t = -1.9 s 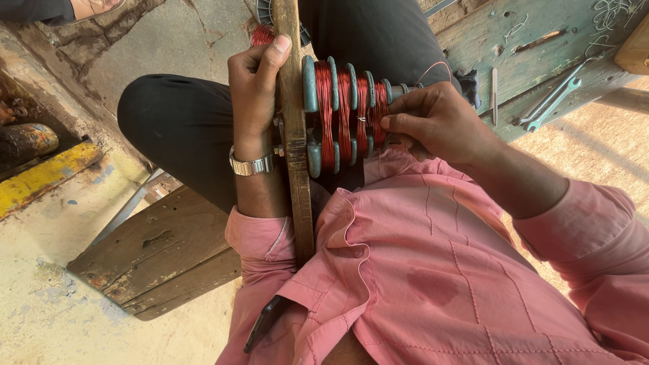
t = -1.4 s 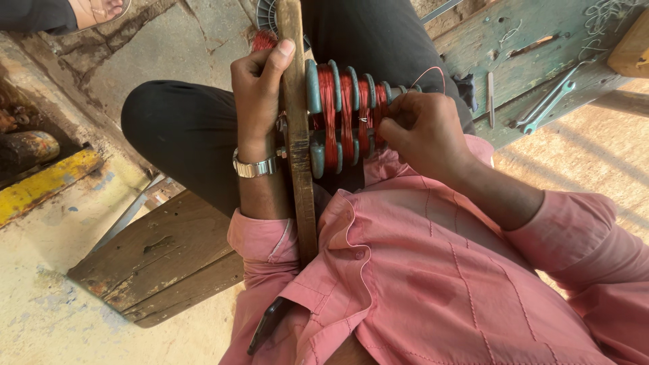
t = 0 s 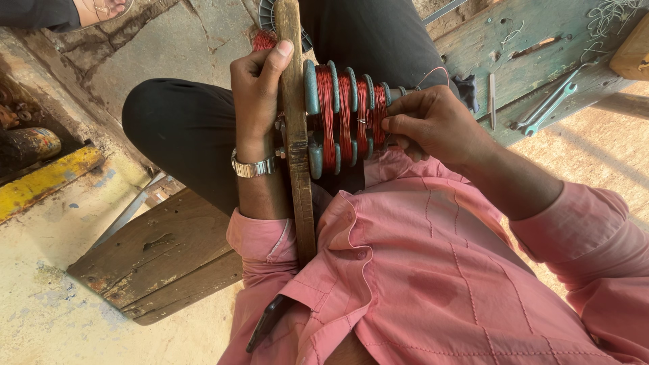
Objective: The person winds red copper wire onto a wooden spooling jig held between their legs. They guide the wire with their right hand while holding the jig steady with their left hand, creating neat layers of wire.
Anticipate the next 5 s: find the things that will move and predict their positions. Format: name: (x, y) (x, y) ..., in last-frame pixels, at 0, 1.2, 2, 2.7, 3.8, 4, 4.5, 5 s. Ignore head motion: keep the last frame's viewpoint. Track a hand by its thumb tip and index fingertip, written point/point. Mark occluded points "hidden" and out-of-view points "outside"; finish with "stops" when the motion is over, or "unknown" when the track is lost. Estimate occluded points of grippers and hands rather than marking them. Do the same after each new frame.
left hand: (284, 48)/(280, 86) (285, 48)/(279, 86) (286, 48)/(279, 88) (285, 47)/(282, 85) (285, 46)/(284, 82) (285, 47)/(284, 83) (291, 47)/(290, 81) (287, 47)/(293, 75)

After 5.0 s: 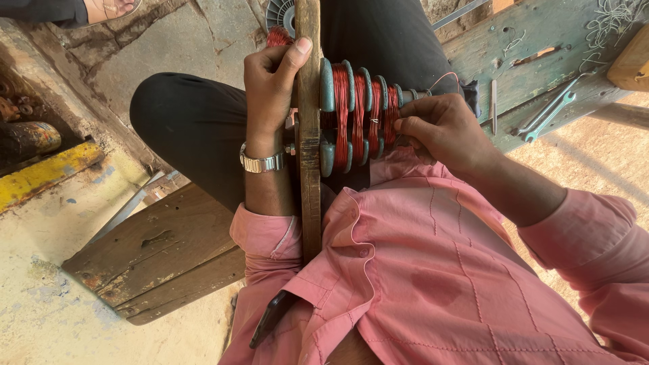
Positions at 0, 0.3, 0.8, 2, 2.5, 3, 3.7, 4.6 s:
left hand: (304, 46)/(306, 74) (303, 45)/(305, 77) (304, 46)/(308, 72) (301, 44)/(294, 82) (302, 45)/(300, 78) (301, 48)/(295, 82) stops

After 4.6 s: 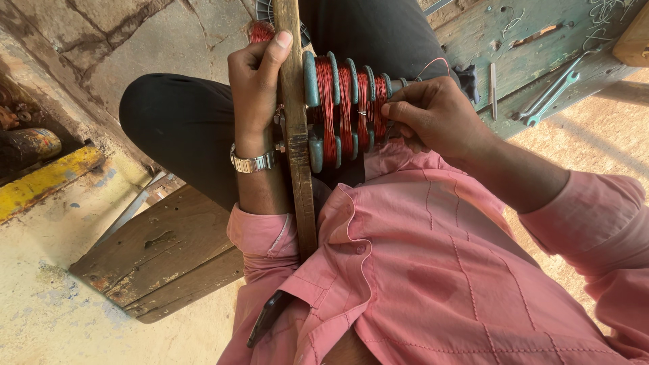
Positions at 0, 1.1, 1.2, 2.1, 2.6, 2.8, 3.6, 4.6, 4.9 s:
left hand: (284, 39)/(281, 78) (285, 38)/(282, 77) (279, 37)/(284, 70) (286, 31)/(291, 65) (287, 35)/(283, 77) (283, 37)/(281, 78) (287, 38)/(277, 80) (287, 38)/(288, 74) (287, 38)/(289, 73)
right hand: (387, 108)/(385, 121) (386, 113)/(385, 115) (386, 113)/(387, 114) (385, 108)/(387, 104) (386, 116)/(382, 116) (390, 116)/(389, 116) (390, 116)/(382, 122) stops

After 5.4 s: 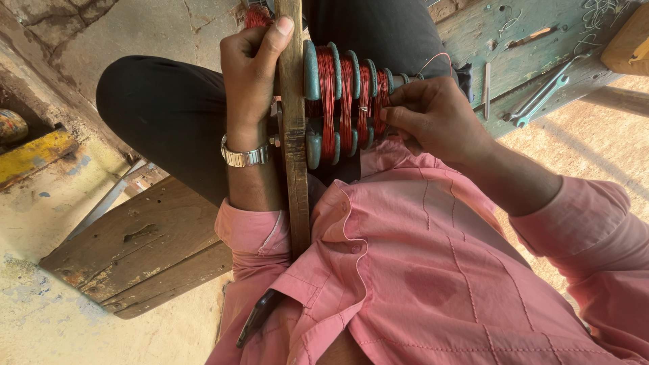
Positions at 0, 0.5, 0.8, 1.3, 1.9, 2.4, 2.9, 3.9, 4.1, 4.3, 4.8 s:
right hand: (387, 114)/(383, 117) (390, 113)/(382, 115) (388, 113)/(384, 117) (381, 109)/(390, 105) (397, 111)/(393, 111) (401, 102)/(399, 99) (423, 110)/(420, 101) (391, 107)/(366, 111) (390, 107)/(363, 112) (392, 105)/(376, 110) (388, 109)/(366, 109)

